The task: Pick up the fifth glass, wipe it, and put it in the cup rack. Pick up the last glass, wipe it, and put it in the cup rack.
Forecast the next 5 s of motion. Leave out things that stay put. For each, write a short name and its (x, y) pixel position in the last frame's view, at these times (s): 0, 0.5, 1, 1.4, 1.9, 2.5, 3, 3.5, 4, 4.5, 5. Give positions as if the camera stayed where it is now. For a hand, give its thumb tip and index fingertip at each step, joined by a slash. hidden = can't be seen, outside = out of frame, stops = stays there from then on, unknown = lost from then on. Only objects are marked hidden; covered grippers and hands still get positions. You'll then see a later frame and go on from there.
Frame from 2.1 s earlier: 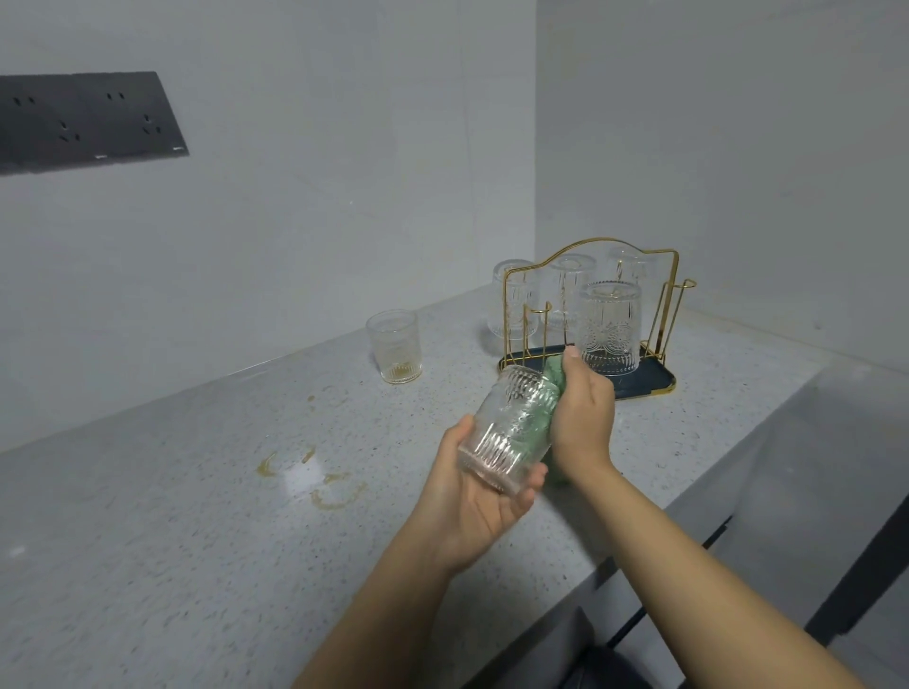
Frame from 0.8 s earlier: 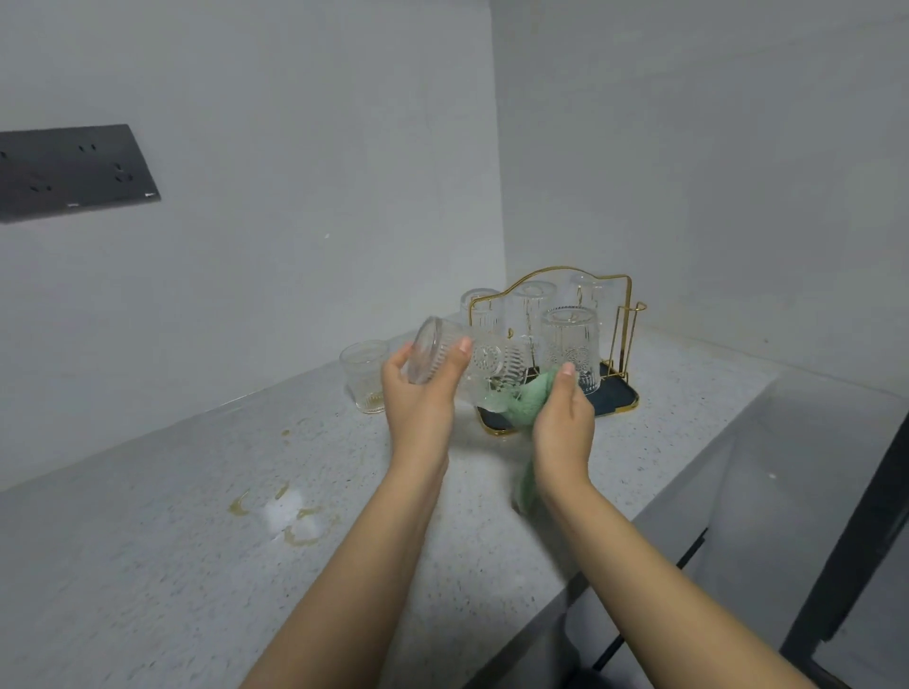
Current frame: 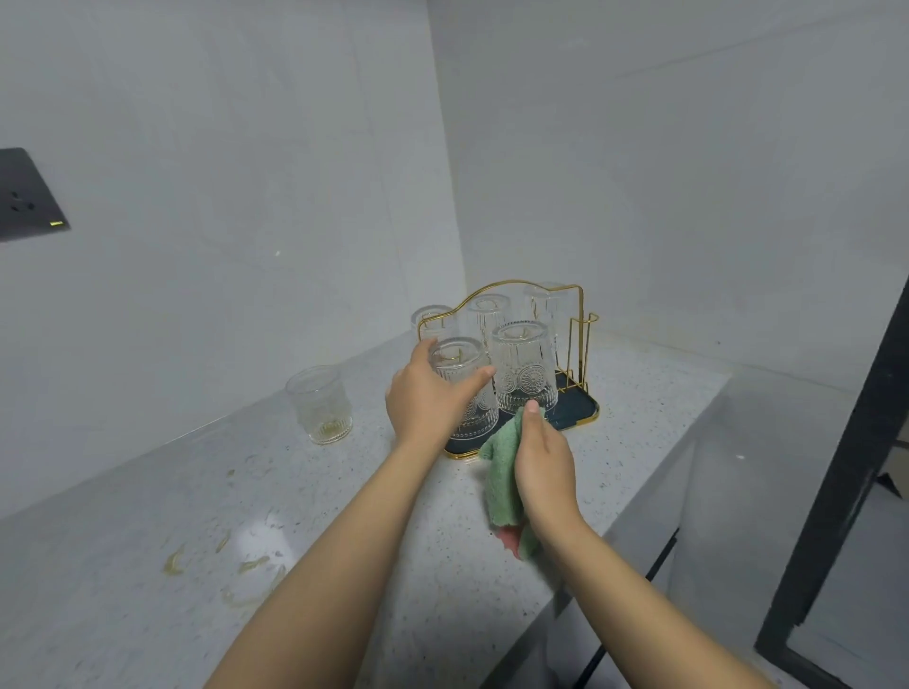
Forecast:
ribbed clear glass: (320, 403) (320, 403) (320, 403) (315, 402) (308, 419) (368, 516) (364, 506) (374, 495) (357, 501) (378, 491) (373, 493)
green and pink cloth: (506, 480) (486, 483) (364, 485) (354, 482) (383, 454) (405, 445) (404, 450) (419, 444) (402, 449) (419, 453) (415, 453)
left hand: (491, 360)/(433, 332) (483, 368)/(421, 337) (316, 392)/(281, 391) (340, 403)/(288, 394) (330, 395)/(311, 410) (360, 483)/(397, 479) (357, 483)/(403, 473) (354, 465)/(360, 450) (355, 469)/(365, 460) (378, 480)/(380, 465) (375, 483)/(386, 464)
right hand: (531, 397)/(514, 446) (509, 406)/(493, 454) (377, 409)/(368, 458) (362, 411)/(349, 455) (390, 395)/(382, 411) (386, 440)/(384, 428) (391, 461)/(388, 439) (405, 449)/(406, 427) (396, 458)/(380, 438) (414, 426)/(393, 445) (412, 434)/(393, 440)

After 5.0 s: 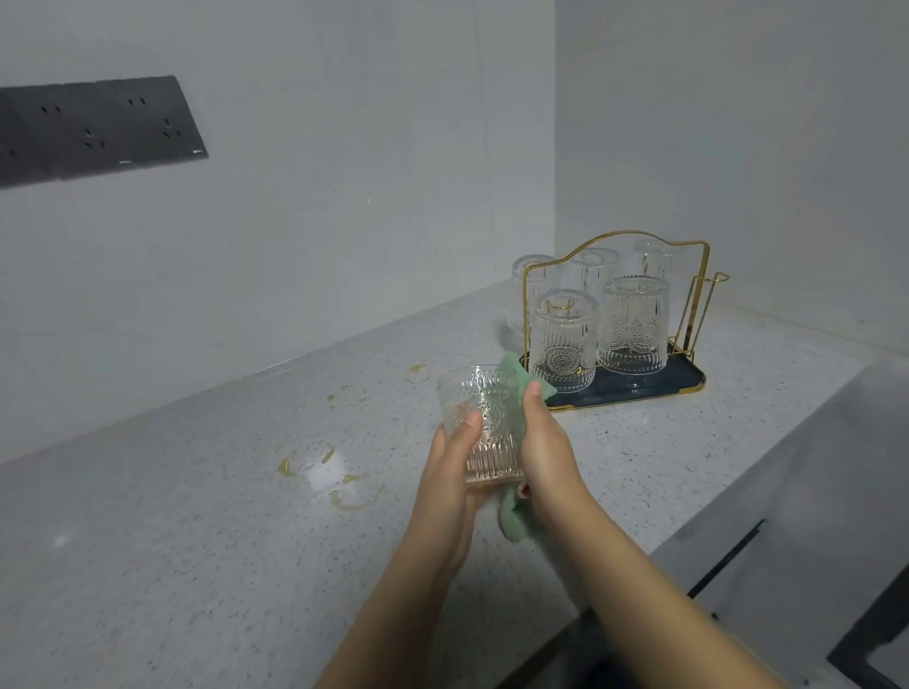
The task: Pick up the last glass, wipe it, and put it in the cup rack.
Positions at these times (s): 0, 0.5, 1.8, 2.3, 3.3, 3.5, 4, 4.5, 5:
ribbed clear glass: (483, 425) (478, 426) (493, 454) (502, 457) (509, 458) (513, 440) (524, 455) (534, 447) (532, 451)
green and pink cloth: (520, 395) (519, 390) (498, 462) (511, 465) (514, 468) (560, 481) (572, 492) (591, 496) (591, 496)
left hand: (485, 416)/(488, 402) (484, 418)/(487, 406) (484, 405)/(520, 443) (485, 413)/(514, 452) (483, 415)/(509, 444) (498, 417)/(490, 405) (502, 427)/(504, 415) (514, 431)/(504, 405) (517, 433)/(507, 414)
right hand: (522, 374)/(495, 381) (519, 371)/(503, 370) (470, 473)/(462, 499) (484, 504)/(466, 505) (496, 503)/(474, 498) (510, 447)/(480, 446) (524, 460)/(490, 459) (529, 444)/(499, 448) (528, 469)/(506, 471)

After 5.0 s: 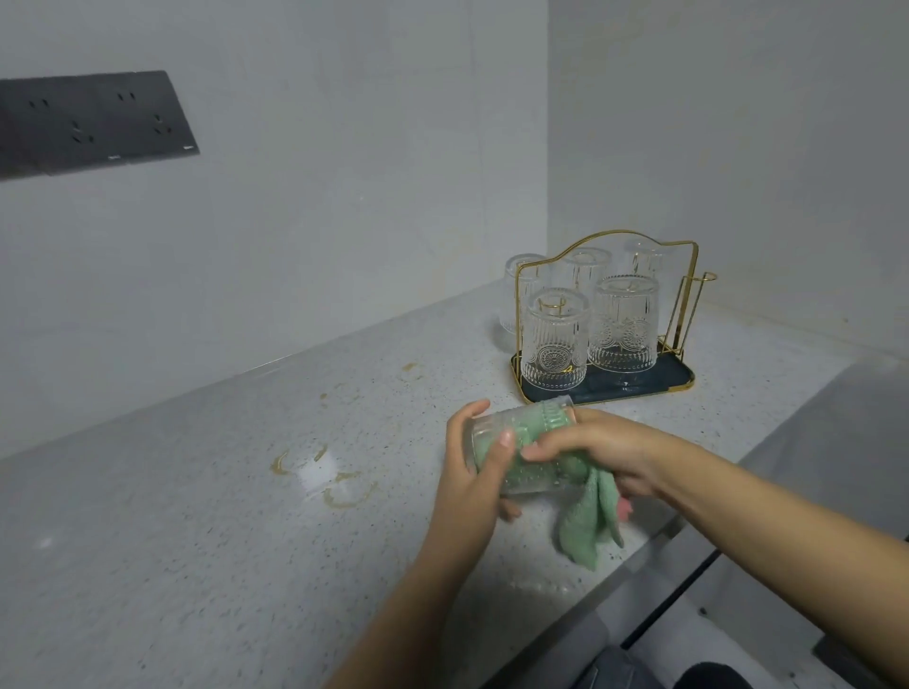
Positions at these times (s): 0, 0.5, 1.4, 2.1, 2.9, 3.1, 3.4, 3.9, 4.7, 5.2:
ribbed clear glass: (524, 448) (526, 467) (450, 425) (467, 432) (504, 468) (523, 434) (506, 424) stops
green and pink cloth: (582, 490) (522, 475) (516, 469) (534, 396) (531, 426) (546, 408) (543, 399) (536, 399) stops
left hand: (509, 429)/(500, 410) (508, 424)/(546, 477) (464, 395)/(472, 396) (475, 414)/(499, 403) (487, 411)/(545, 439) (529, 433)/(519, 426) (482, 410)/(544, 432) (475, 408)/(545, 431) (499, 416)/(508, 414) (479, 406)/(526, 420)
right hand: (520, 464)/(499, 466) (521, 519)/(529, 514) (551, 416)/(472, 417) (559, 349)/(505, 363) (540, 352)/(527, 403) (574, 335)/(563, 396) (564, 335)/(542, 391) (558, 331)/(551, 393) (559, 333)/(548, 392) (555, 331)/(545, 388)

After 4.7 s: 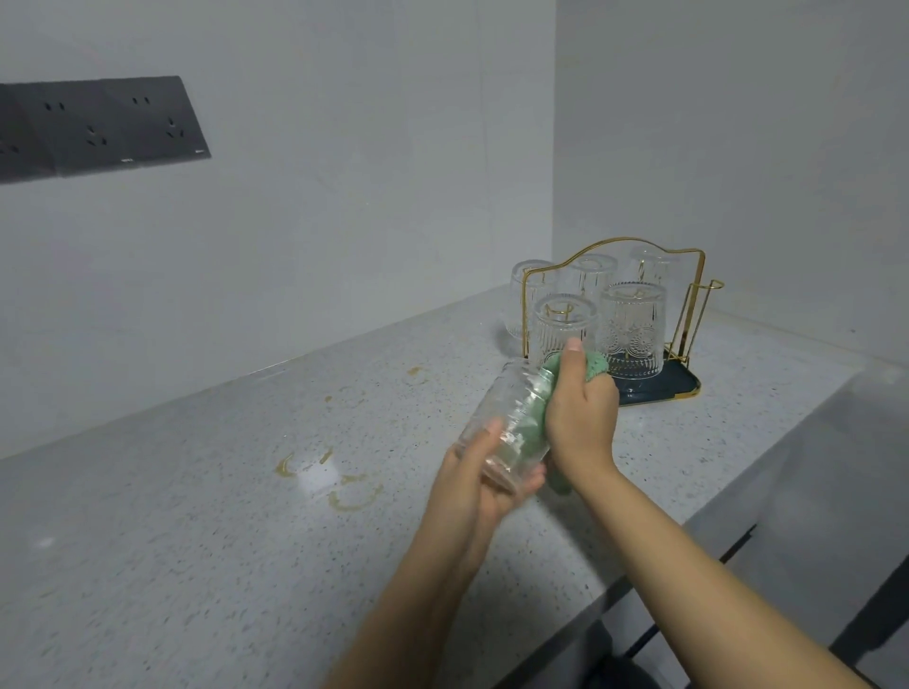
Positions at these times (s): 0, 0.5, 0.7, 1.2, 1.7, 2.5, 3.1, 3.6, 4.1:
ribbed clear glass: (510, 426) (510, 427) (512, 424) (515, 423) (509, 421) (691, 283) (730, 287) (716, 318) (713, 319)
green and pink cloth: (543, 406) (540, 410) (544, 410) (545, 407) (548, 425) (712, 441) (738, 406) (742, 401) (755, 370)
left hand: (507, 421)/(515, 420) (487, 411)/(533, 425) (510, 413)/(509, 414) (521, 422)/(510, 424) (537, 450)/(479, 397) (719, 274)/(647, 230) (768, 266)/(688, 243) (758, 290)/(686, 278) (702, 238)/(669, 241)
right hand: (567, 339)/(556, 398) (563, 337)/(553, 394) (576, 335)/(561, 390) (586, 336)/(565, 392) (597, 346)/(563, 382) (755, 338)/(696, 367) (786, 319)/(735, 344) (777, 320)/(728, 343) (774, 291)/(736, 315)

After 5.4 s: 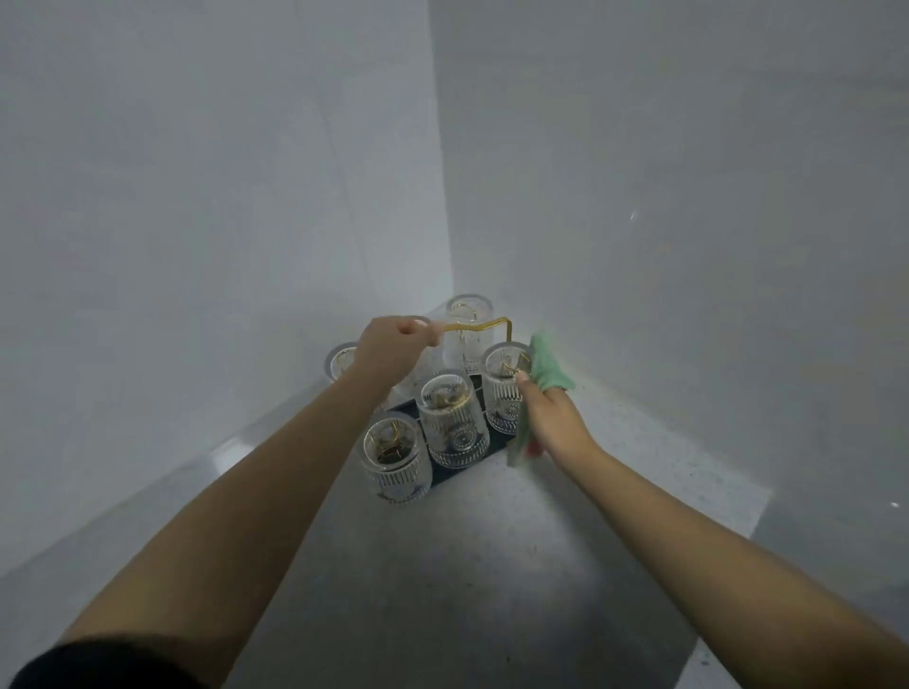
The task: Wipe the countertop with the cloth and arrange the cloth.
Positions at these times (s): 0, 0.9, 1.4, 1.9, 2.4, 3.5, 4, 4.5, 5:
ribbed clear glass: (396, 457) (382, 401) stops
ribbed clear glass: (506, 386) (455, 320) stops
green and pink cloth: (537, 386) (497, 345) (417, 536) (265, 545) (197, 573) (315, 651) (406, 653) (480, 489) (521, 490)
gold wire cup rack with dark tray: (436, 398) (395, 356) stops
left hand: (439, 324)/(437, 350) (367, 286)/(380, 286) (307, 509)/(327, 495) (149, 623)/(172, 598) (18, 687)/(44, 645) outside/(149, 685) (293, 671)/(317, 629) (438, 523)/(442, 505) (493, 484)/(484, 475)
right hand: (521, 371)/(518, 416) (485, 349)/(497, 377) (420, 558)/(410, 498) (231, 575)/(256, 515) (170, 595)/(189, 538) (287, 677)/(313, 605) outside/(400, 627) (472, 500)/(465, 474) (512, 446)/(494, 460)

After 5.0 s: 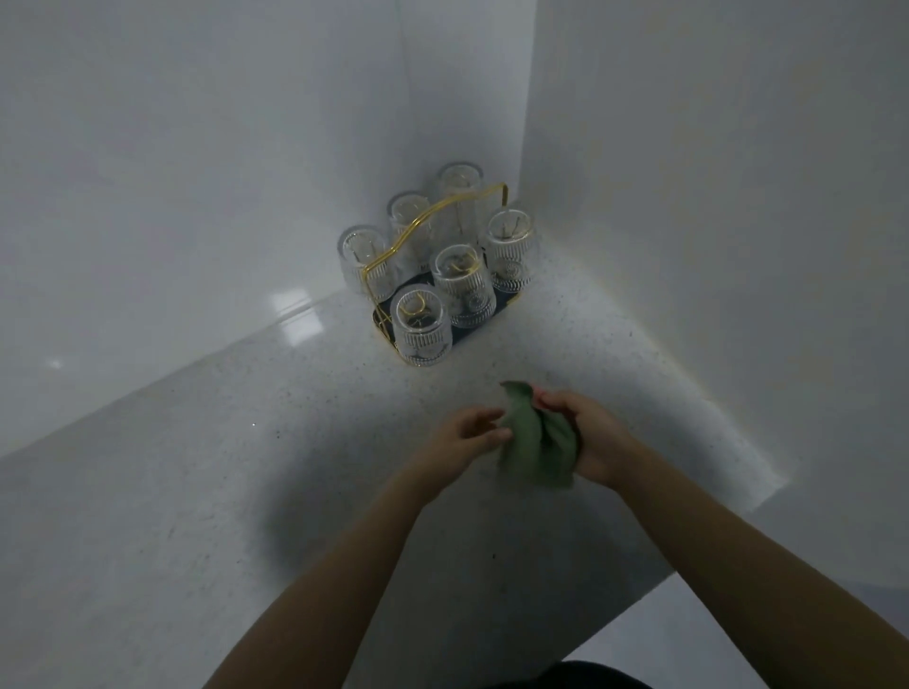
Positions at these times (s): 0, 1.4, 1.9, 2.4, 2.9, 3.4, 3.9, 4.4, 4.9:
green and pink cloth: (535, 439) (501, 466) (500, 470) (506, 478) (502, 476) (492, 445) (581, 363) (606, 383) (616, 381)
left hand: (511, 429)/(505, 413) (463, 422)/(460, 424) (473, 495)/(473, 493) (465, 455)/(454, 442) (473, 451)/(454, 453) (486, 429)/(488, 429) (572, 355)/(572, 354) (602, 381)/(598, 371) (609, 383)/(602, 355)
right hand: (538, 397)/(517, 405) (540, 406)/(537, 408) (550, 487)/(546, 482) (539, 456)/(542, 434) (526, 440)/(542, 438) (521, 406)/(494, 422) (596, 357)/(593, 352) (634, 392)/(626, 383) (629, 391)/(636, 372)

